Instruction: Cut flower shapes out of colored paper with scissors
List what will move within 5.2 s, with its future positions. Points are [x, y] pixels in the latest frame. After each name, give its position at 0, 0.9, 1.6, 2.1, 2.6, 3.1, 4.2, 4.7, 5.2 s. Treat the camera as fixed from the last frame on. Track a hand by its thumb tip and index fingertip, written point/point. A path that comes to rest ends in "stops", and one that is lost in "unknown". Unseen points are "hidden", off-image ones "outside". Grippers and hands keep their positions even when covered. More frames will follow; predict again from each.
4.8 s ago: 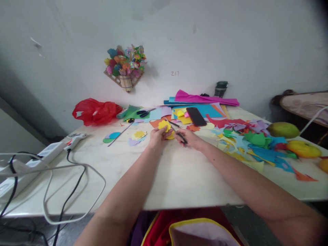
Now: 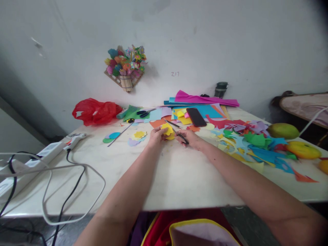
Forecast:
black-handled scissors: [177, 133] [177, 133] [177, 133] [178, 133] [183, 127] [181, 129] [182, 127] [178, 132] [177, 133]
yellow paper flower: [167, 128] [168, 129] [169, 130] [167, 129] [174, 135] [171, 132] [171, 134] [165, 128] [165, 129]
left hand: [169, 128]/[166, 129] [170, 129]/[166, 131] [170, 128]/[166, 132] [169, 128]/[166, 130] [176, 134]/[171, 136] [175, 132]/[171, 132] [176, 134]/[173, 134] [170, 127]/[168, 127] [169, 127]/[167, 127]
right hand: [174, 137]/[175, 137] [173, 137]/[174, 137] [172, 137]/[174, 138] [173, 136]/[175, 136] [176, 135]/[179, 128] [175, 136]/[177, 129] [177, 134]/[179, 127] [172, 136]/[175, 136] [171, 138]/[175, 139]

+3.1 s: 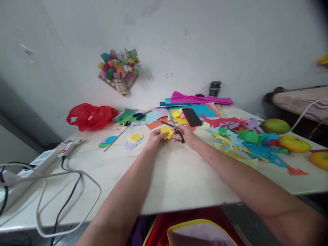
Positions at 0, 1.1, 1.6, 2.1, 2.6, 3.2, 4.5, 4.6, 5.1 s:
black-handled scissors: [177, 130] [178, 128] [174, 133] [172, 134] stops
yellow paper flower: [167, 133] [167, 135] [161, 129] stops
left hand: [170, 133]/[167, 134] [172, 135]/[169, 135] [165, 128]/[164, 128] stops
right hand: [171, 137]/[173, 130] [173, 135]/[174, 128] [168, 138]/[172, 137] [167, 139]/[172, 140] stops

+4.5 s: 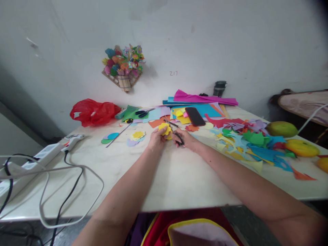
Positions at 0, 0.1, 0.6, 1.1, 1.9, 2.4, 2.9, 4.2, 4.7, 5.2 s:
black-handled scissors: [174, 133] [174, 133] [174, 133] [174, 133] [175, 132] [181, 127] [179, 127] [176, 133] stops
yellow paper flower: [164, 128] [164, 128] [164, 128] [164, 128] [164, 128] [170, 132] [168, 130] [163, 125] stops
left hand: [168, 127]/[165, 126] [168, 127]/[165, 126] [167, 127]/[165, 126] [167, 127]/[166, 126] [167, 126]/[166, 127] [175, 135]/[172, 132] [172, 130]/[170, 130] [167, 126]/[164, 125] stops
right hand: [168, 138]/[172, 137] [169, 138]/[172, 137] [168, 137]/[172, 138] [169, 135]/[172, 137] [169, 137]/[173, 135] [175, 132]/[177, 127] [173, 133]/[176, 128] [170, 138]/[174, 137] stops

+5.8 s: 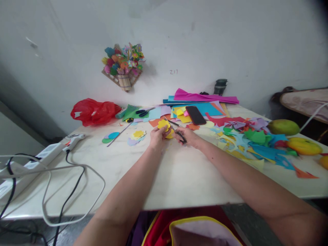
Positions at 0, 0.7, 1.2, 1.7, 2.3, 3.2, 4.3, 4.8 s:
yellow paper flower: [164, 125] [166, 127] [166, 128] [166, 128] [167, 127] [167, 129] [172, 131] [172, 130]

